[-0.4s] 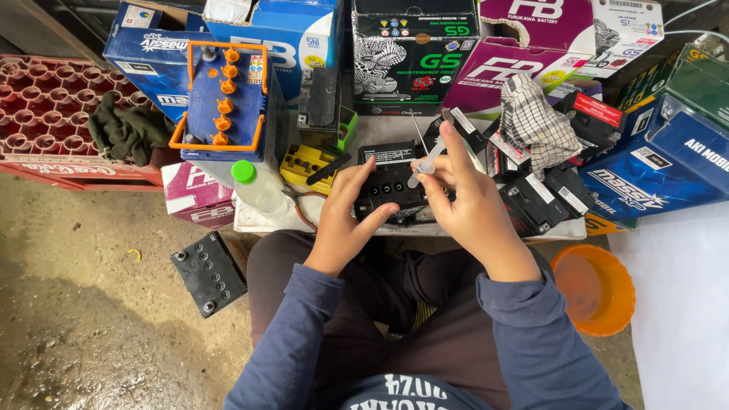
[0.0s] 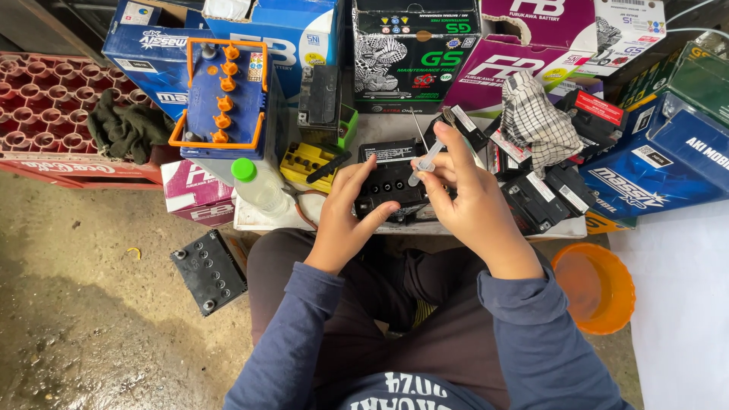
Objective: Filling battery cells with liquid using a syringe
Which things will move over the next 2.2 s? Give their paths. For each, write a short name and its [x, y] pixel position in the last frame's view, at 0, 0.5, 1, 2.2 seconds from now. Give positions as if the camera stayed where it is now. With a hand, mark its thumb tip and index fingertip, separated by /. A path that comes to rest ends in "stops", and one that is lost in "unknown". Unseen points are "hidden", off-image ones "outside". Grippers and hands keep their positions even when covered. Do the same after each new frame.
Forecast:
right hand: [426, 175]/[440, 122] [428, 174]/[439, 123] [428, 174]/[437, 124] [436, 152]/[421, 142]

